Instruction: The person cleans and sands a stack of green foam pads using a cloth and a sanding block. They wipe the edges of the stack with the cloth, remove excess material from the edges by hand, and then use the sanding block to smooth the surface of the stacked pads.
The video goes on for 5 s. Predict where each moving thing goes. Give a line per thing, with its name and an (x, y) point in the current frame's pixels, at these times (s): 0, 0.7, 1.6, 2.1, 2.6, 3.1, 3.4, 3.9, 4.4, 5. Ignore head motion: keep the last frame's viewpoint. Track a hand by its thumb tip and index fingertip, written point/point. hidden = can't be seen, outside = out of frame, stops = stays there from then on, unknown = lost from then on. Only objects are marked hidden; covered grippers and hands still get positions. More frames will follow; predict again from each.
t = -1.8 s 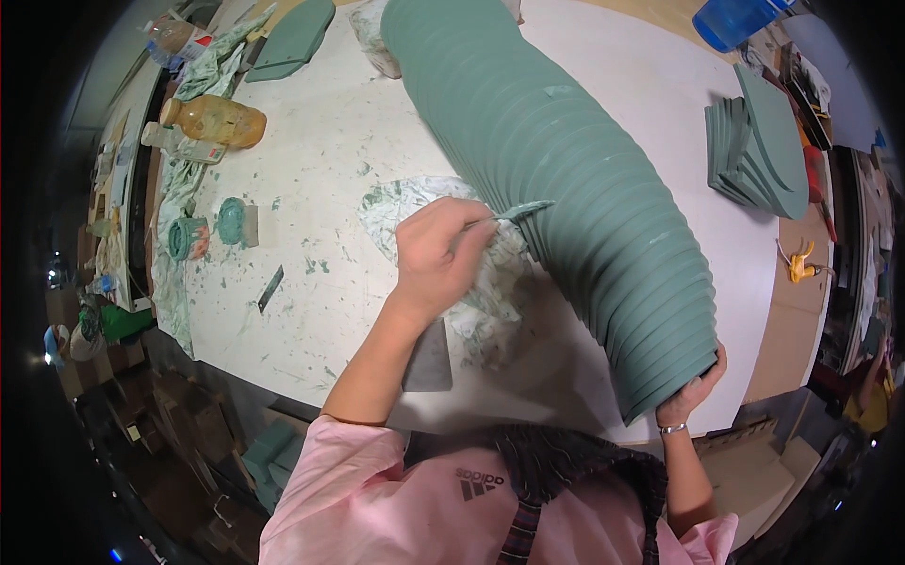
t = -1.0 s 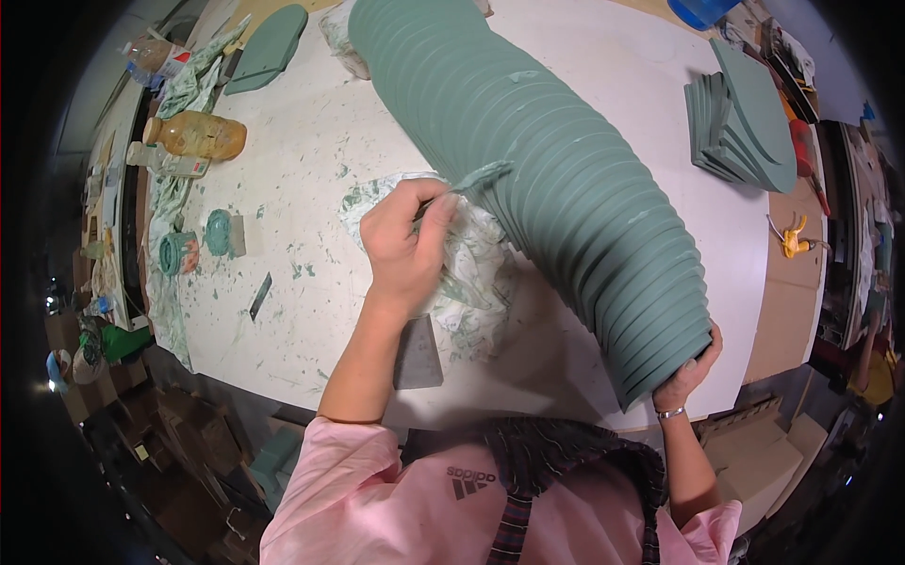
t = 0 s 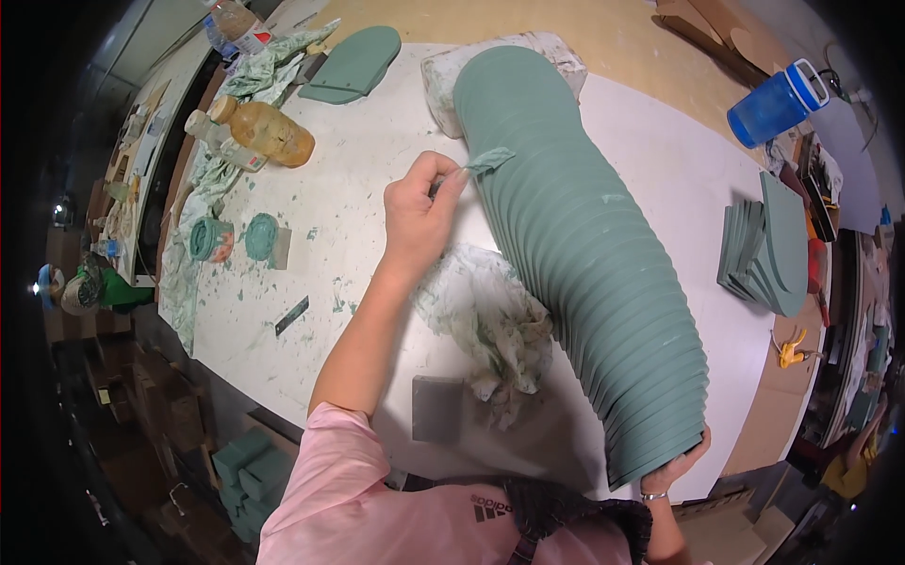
small putty knife coated in green paste: (470, 168) (452, 122) (458, 81) (478, 66) (454, 107) (462, 124) (460, 119) (322, 196) (267, 266) (267, 266)
white cloth with green stains: (488, 322) (488, 322) (488, 322) (488, 322) (488, 322) (488, 322) (488, 322) (488, 322) (488, 322) (685, 335)
long fanned stack of green foam pads: (591, 254) (587, 253) (587, 256) (585, 256) (585, 257) (586, 252) (586, 252) (624, 259) (610, 251) (596, 279)
left hand: (461, 173)/(455, 180) (442, 128)/(439, 140) (450, 82)/(444, 93) (471, 67)/(460, 73) (445, 113)/(438, 118) (453, 133)/(445, 137) (447, 126)/(442, 131) (323, 203)/(318, 209) (429, 310)/(422, 285) (707, 368)/(733, 359)
right hand: (683, 452)/(701, 420) (683, 451)/(700, 422) (678, 445)/(701, 424) (674, 447)/(701, 426) (675, 444)/(700, 425) (678, 448)/(701, 423) (680, 453)/(704, 425) (691, 447)/(712, 438) (691, 436)/(706, 417) (674, 440)/(697, 414)

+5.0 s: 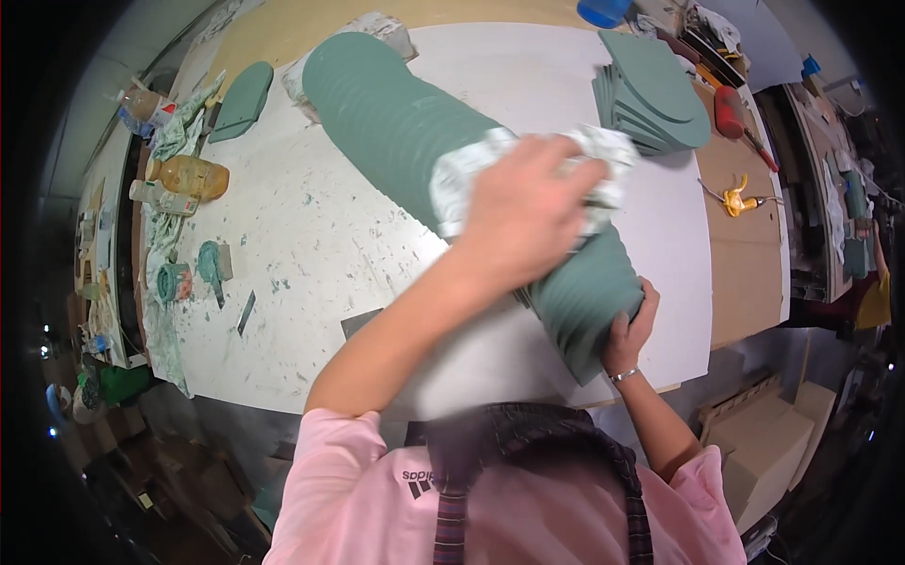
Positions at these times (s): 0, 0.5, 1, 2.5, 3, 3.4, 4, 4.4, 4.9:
white cloth with green stains: (530, 177) (570, 199) (520, 176) (475, 170) (473, 178) (467, 228) (407, 253) (418, 245) (376, 103)
long fanned stack of green foam pads: (474, 184) (494, 204) (518, 222) (499, 218) (505, 213) (504, 210) (491, 207) (489, 202) (481, 187)
left hand: (568, 197)/(593, 178) (587, 224)/(595, 217) (510, 227)/(533, 202) (517, 182)/(539, 160) (508, 184)/(519, 158) (459, 235)/(462, 208) (403, 291)/(429, 266) (394, 239)/(402, 200) (439, 95)/(443, 83)
right hand: (620, 310)/(642, 280) (590, 277)/(614, 235) (584, 279)/(607, 238) (583, 277)/(604, 238) (586, 275)/(607, 241) (584, 278)/(605, 242) (586, 274)/(603, 238) (594, 272)/(605, 238) (602, 283)/(612, 242)

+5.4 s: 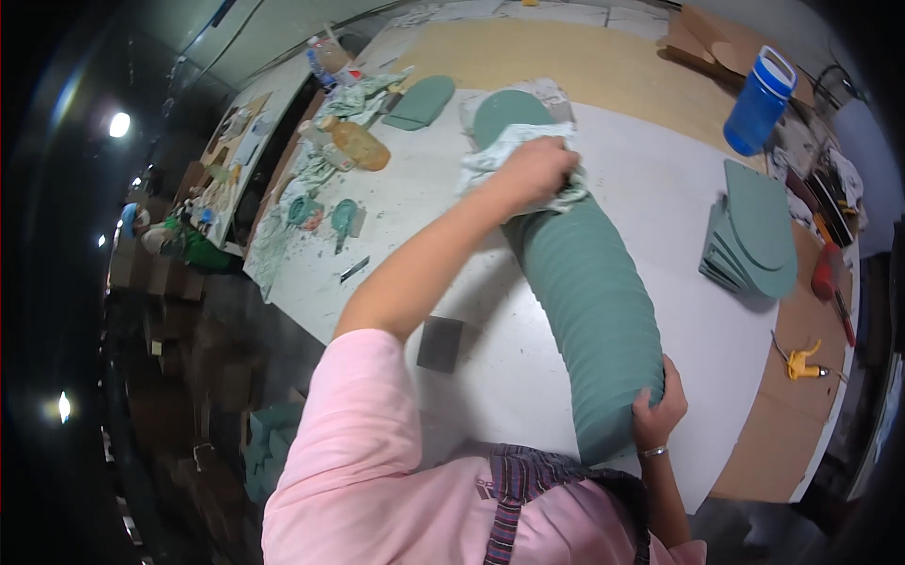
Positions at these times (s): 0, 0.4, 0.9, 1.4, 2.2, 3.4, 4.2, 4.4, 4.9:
white cloth with green stains: (520, 164) (499, 204) (498, 200) (525, 200) (514, 205) (508, 255) (519, 263) (518, 168) (518, 182)
left hand: (559, 178)/(569, 169) (493, 190)/(510, 173) (483, 192)/(497, 185) (580, 217)/(585, 210) (541, 192)/(543, 183) (495, 241)/(495, 225) (506, 256)/(514, 227) (535, 167)/(540, 142) (539, 190)/(547, 178)
right hand: (644, 390)/(668, 357) (640, 387)/(666, 356) (647, 311)/(667, 273) (562, 268)/(603, 214) (578, 196)/(589, 217) (572, 198)/(584, 188) (576, 215)/(597, 199) (571, 218)/(592, 200) (565, 216)/(587, 194)

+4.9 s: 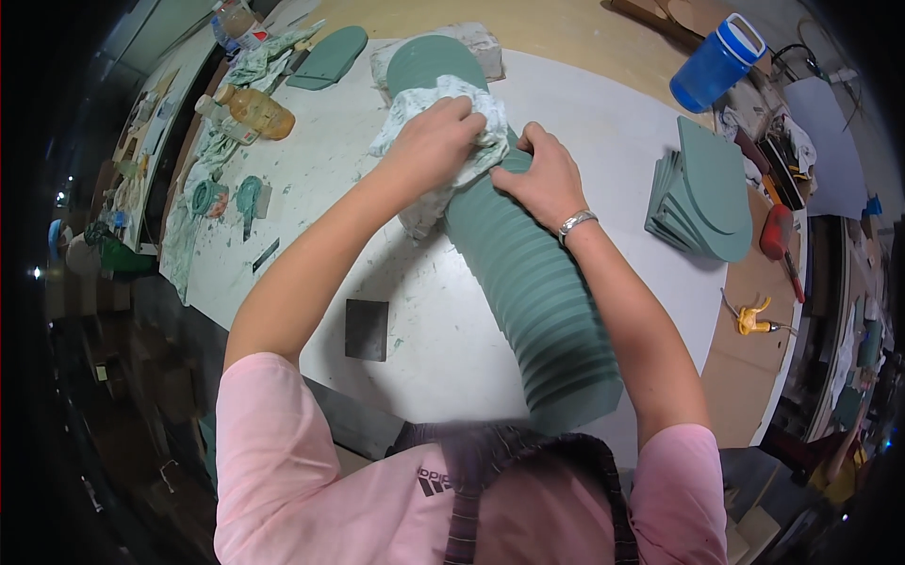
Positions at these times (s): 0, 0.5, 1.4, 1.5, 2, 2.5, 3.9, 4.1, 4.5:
white cloth with green stains: (441, 138) (439, 152) (440, 149) (441, 137) (436, 137) (412, 90) (403, 191) (382, 118) (426, 76)
long fanned stack of green foam pads: (506, 229) (504, 231) (506, 235) (505, 230) (504, 230) (496, 227) (488, 205) (485, 196) (486, 190)
left hand: (466, 145)/(475, 132) (424, 139)/(443, 116) (438, 153)/(461, 131) (451, 145)/(479, 126) (472, 135)/(483, 124) (420, 81)/(421, 64) (391, 183)/(403, 168) (370, 68)/(374, 52) (450, 44)/(448, 34)
right hand: (498, 175)/(522, 149) (499, 175)/(524, 150) (490, 160)/(536, 129) (481, 178)/(524, 153) (479, 178)/(522, 151) (475, 177)/(518, 157) (487, 174)/(534, 146) (494, 177)/(540, 143) (500, 188)/(540, 149)

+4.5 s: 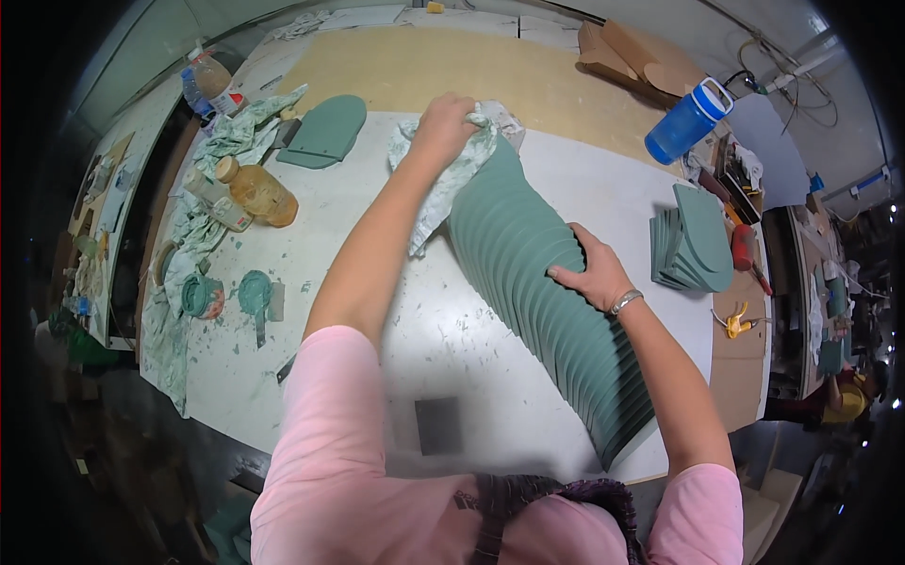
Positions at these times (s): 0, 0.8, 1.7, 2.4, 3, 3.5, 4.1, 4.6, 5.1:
white cloth with green stains: (450, 158) (421, 147) (407, 172) (411, 172) (412, 172) (420, 175) (429, 167) (431, 167) (444, 200)
long fanned stack of green foam pads: (537, 275) (538, 274) (524, 261) (524, 258) (526, 260) (526, 267) stops
left hand: (475, 125)/(472, 114) (456, 132)/(467, 114) (433, 144)/(425, 128) (443, 155)/(432, 134) (439, 150)/(433, 132) (453, 147)/(453, 125) (453, 117)/(453, 101) (446, 158)/(457, 130) (480, 179)/(488, 162)
right hand: (552, 273)/(570, 229) (552, 269)/(571, 226) (463, 172)/(483, 129) (459, 164)/(483, 136) (467, 169)/(485, 139) (466, 170)/(482, 144) (463, 169)/(483, 140) (467, 168)/(484, 140) (483, 153)/(496, 129)

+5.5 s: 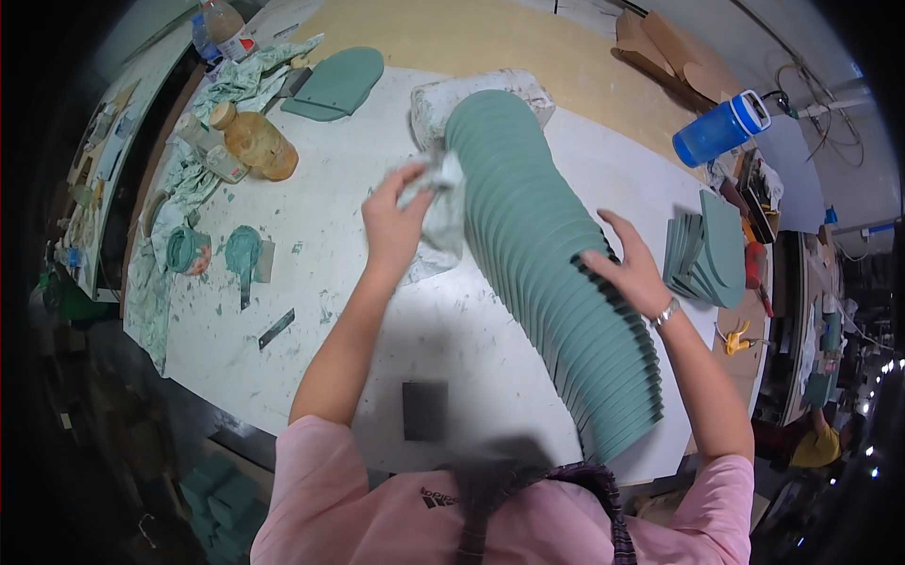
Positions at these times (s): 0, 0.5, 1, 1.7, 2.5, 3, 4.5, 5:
white cloth with green stains: (433, 215) (445, 218) (446, 177) (426, 136) (469, 216) (469, 287) (449, 251) (429, 161)
left hand: (423, 196)/(424, 166) (428, 192)/(442, 184) (426, 156)/(436, 141) (469, 107)/(490, 92) (533, 215)/(533, 204) (517, 259)/(519, 244) (440, 193)/(443, 180) (450, 105)/(458, 96)
right hand: (584, 258)/(606, 213) (571, 268)/(608, 223) (573, 266)/(611, 222) (566, 266)/(605, 222) stops

